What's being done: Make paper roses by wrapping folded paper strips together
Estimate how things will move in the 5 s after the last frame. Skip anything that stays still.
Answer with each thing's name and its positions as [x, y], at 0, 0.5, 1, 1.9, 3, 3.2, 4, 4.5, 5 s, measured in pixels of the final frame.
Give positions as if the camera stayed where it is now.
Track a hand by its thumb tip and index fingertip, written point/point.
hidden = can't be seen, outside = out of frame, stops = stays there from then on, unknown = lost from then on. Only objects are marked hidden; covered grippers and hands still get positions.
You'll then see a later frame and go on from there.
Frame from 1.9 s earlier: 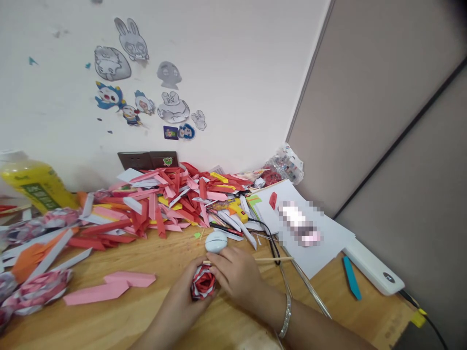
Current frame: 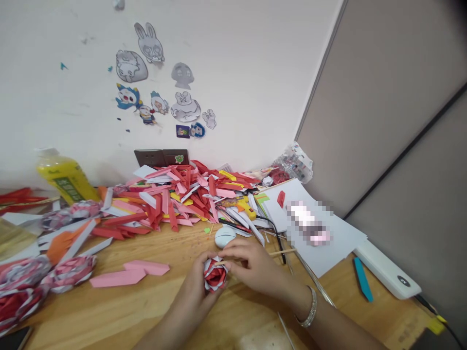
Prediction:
red and white paper rose: [215, 273] [216, 273] [215, 273] [217, 278] [231, 301] [229, 296] [198, 271] [200, 284] [204, 288]
thin wooden stick: [255, 257] [256, 256] [258, 255] [259, 254] [267, 264] [261, 244] [247, 246] [246, 258] [248, 261]
left hand: [220, 279]/[216, 257] [221, 278]/[217, 260] [225, 279]/[221, 261] [224, 284]/[224, 263] [239, 333]/[244, 286] [235, 324]/[242, 283] [200, 281]/[206, 254] [208, 296]/[211, 266] [210, 298]/[215, 269]
right hand: [226, 265]/[213, 257] [226, 265]/[217, 261] [228, 265]/[221, 260] [223, 263]/[223, 267] [273, 267]/[267, 267] [279, 229]/[276, 232] [214, 249]/[208, 248] [212, 270]/[209, 269] [212, 270]/[211, 275]

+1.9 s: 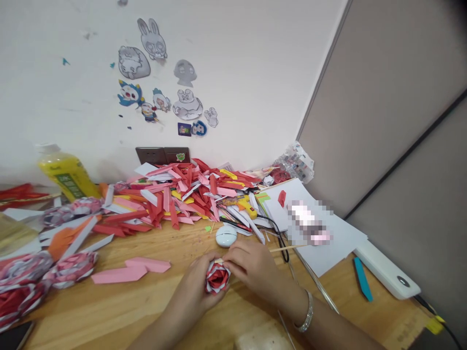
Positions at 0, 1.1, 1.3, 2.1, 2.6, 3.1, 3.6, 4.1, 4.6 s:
red and white paper rose: [217, 276] [232, 298] [229, 293] [199, 269] [201, 282] [205, 286] [204, 288] stops
thin wooden stick: [260, 253] [270, 262] [264, 242] [248, 244] [247, 256] [249, 259] [249, 264] stops
left hand: [224, 282]/[225, 261] [239, 330]/[244, 284] [236, 321]/[243, 281] [201, 278]/[206, 252] [209, 293]/[211, 264] [211, 296]/[216, 267] [211, 296]/[210, 259] [212, 295]/[211, 259] [208, 299]/[212, 261]
right hand: [224, 262]/[224, 265] [276, 265]/[271, 266] [282, 228]/[279, 230] [215, 247]/[209, 247] [213, 267]/[210, 267] [213, 268]/[212, 273] [211, 274]/[211, 278] [214, 273]/[214, 276] [211, 274]/[219, 275]

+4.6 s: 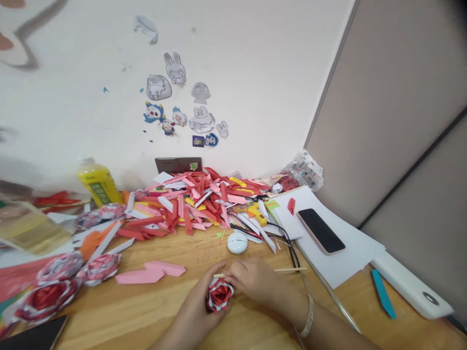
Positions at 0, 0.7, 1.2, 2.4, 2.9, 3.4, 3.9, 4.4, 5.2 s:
thin wooden stick: [260, 272] [262, 271] [260, 276] [264, 272] [264, 262] [259, 274] [261, 275] [259, 286] [259, 287]
left hand: [221, 304]/[225, 266] [224, 298]/[225, 267] [222, 295]/[225, 267] [225, 303]/[232, 278] [221, 300]/[223, 275] [222, 297]/[218, 271] [224, 301]/[225, 277] [225, 303]/[224, 281] [226, 305]/[225, 284]
right hand: [224, 279]/[231, 281] [225, 276]/[227, 272] [226, 275]/[226, 279] [227, 281]/[231, 281] [239, 250]/[233, 259] [225, 276]/[221, 277] [227, 275]/[223, 278] [229, 280]/[223, 282] [226, 282]/[224, 284]

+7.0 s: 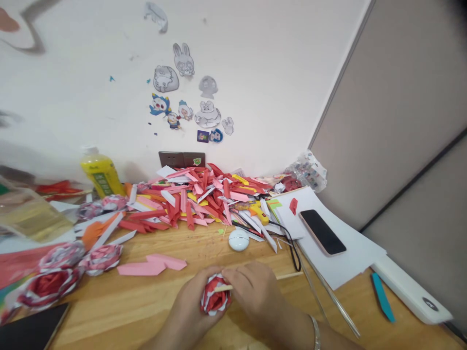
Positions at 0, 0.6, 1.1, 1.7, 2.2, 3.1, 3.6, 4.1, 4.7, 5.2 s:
red and white paper rose: [216, 294] [216, 294] [215, 295] [216, 293] [216, 293] [212, 285] [217, 282] [217, 285] stops
left hand: [222, 297]/[225, 275] [220, 298]/[224, 275] [219, 299]/[223, 275] [219, 297]/[221, 271] [219, 298]/[222, 272] [223, 290]/[212, 266] [223, 292]/[218, 266] [222, 293]/[219, 271] stops
right hand: [228, 282]/[223, 277] [231, 281]/[225, 281] [227, 283]/[225, 282] [231, 281]/[227, 279] [230, 284]/[221, 278] [228, 277]/[224, 275] [234, 268]/[228, 271] [233, 274]/[230, 280] stops

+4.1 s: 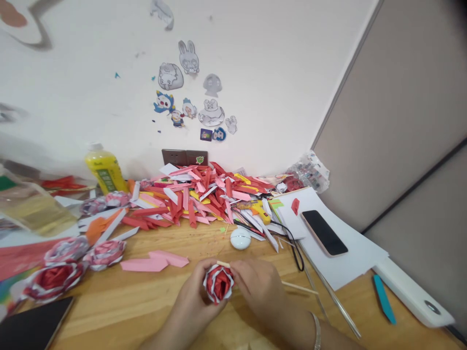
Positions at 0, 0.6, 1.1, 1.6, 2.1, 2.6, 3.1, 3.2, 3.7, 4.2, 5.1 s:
right hand: [235, 272]/[231, 278] [234, 271]/[232, 276] [233, 274]/[234, 274] [236, 275]/[231, 275] [235, 275]/[230, 268] [236, 276]/[230, 274] stops

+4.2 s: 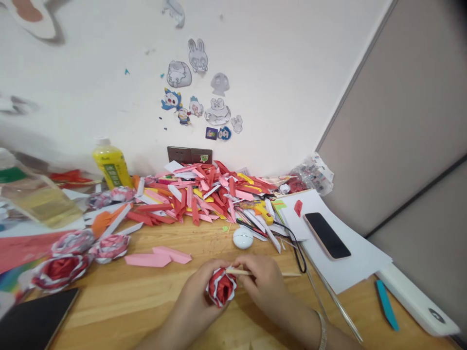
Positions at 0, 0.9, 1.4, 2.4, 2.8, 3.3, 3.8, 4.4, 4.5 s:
red and white paper rose: [221, 286] [222, 284] [224, 287] [219, 270] [220, 272] [221, 273] [221, 276] stops
thin wooden stick: [264, 273] [266, 272] [265, 275] [267, 274] [268, 275] [269, 272] [269, 281] stops
left hand: [223, 293]/[230, 271] [224, 290]/[230, 266] [222, 291]/[233, 271] [229, 284]/[222, 254] [227, 286]/[222, 254] [225, 285]/[224, 258] [227, 284]/[226, 261] [226, 287]/[226, 260] [226, 288]/[226, 261]
right hand: [236, 266]/[231, 271] [238, 270]/[232, 271] [236, 271]/[234, 275] [241, 262]/[231, 259] [234, 267]/[226, 261] [236, 263]/[229, 261] [239, 264]/[231, 265] [238, 266]/[236, 272] [239, 267]/[236, 271]

